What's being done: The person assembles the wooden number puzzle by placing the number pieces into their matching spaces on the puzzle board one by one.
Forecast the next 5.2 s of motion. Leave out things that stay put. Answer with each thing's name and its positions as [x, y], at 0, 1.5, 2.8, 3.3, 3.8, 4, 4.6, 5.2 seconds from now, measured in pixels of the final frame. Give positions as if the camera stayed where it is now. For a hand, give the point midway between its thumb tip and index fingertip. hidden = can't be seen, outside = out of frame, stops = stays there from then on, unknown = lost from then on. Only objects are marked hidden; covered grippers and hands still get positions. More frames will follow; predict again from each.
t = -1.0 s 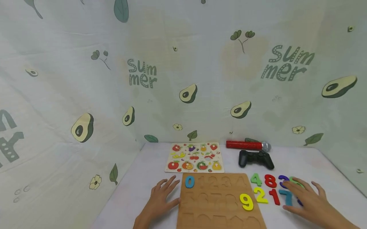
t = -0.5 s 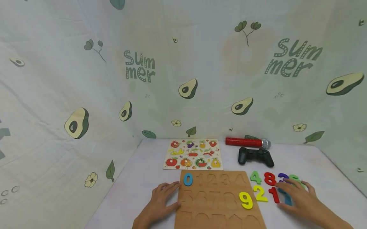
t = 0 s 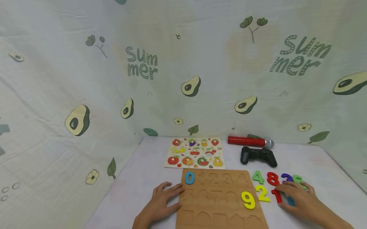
red number 1 piece: [278, 196] [261, 187] [248, 184] [242, 184] [238, 181] [238, 180] [230, 178] [225, 177]
right hand: [280, 202] [265, 193] [249, 190] [243, 190] [240, 187] [240, 185] [233, 183] [227, 182]

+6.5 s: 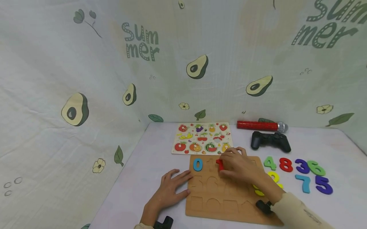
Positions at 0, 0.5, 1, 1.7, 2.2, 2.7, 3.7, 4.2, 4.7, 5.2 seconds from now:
red number 1 piece: [220, 165] [215, 165] [212, 164] stops
right hand: [221, 169] [216, 168] [212, 168] [212, 169] [215, 168] [237, 170] [274, 177] [276, 182] stops

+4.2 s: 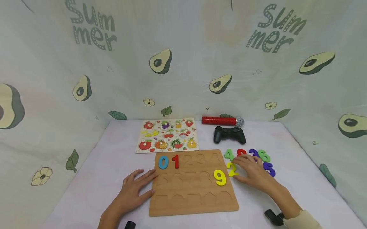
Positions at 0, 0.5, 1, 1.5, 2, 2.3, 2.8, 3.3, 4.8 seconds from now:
yellow number 2 piece: [232, 170] [233, 169] [234, 169] [227, 167] [220, 165] [214, 164] [205, 164] [198, 163] [188, 161]
right hand: [235, 172] [233, 173] [235, 173] [228, 171] [221, 169] [215, 168] [205, 169] [198, 168] [189, 166]

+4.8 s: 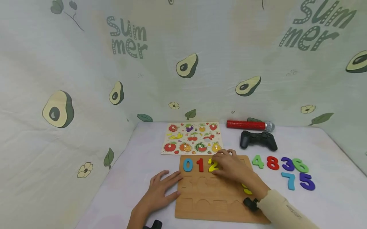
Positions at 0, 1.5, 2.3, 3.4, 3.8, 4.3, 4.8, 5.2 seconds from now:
purple number 3 piece: [288, 163] [288, 163] [288, 163] [289, 164] [288, 162] [287, 161] [285, 161] [282, 159]
right hand: [214, 170] [248, 171] [265, 175] [285, 167] [291, 166] [288, 164] [287, 164] [284, 164]

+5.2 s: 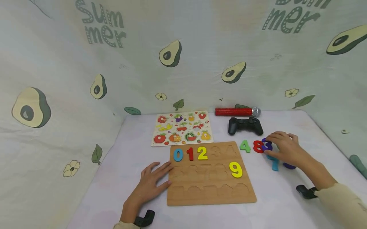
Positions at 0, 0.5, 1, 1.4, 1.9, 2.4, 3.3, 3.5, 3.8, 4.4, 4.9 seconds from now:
purple number 3 piece: [267, 144] [258, 146] [248, 148] [241, 149] [232, 151] [228, 152] [221, 153] [220, 153] [219, 153] [217, 153] [216, 153]
right hand: [269, 148] [260, 150] [250, 152] [242, 152] [232, 155] [227, 156] [221, 156] [220, 156] [219, 156] stops

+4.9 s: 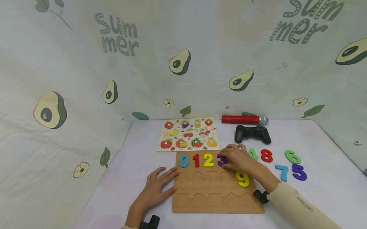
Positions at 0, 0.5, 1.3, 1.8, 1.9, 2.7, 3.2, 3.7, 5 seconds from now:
green number 4 piece: [253, 154] [253, 155] [253, 157] [253, 156] [254, 155] [253, 156] [248, 157] [244, 160] [238, 160]
right hand: [222, 163] [229, 163] [250, 159] [255, 158] [255, 157] [255, 159] [251, 160] [246, 163] [240, 164]

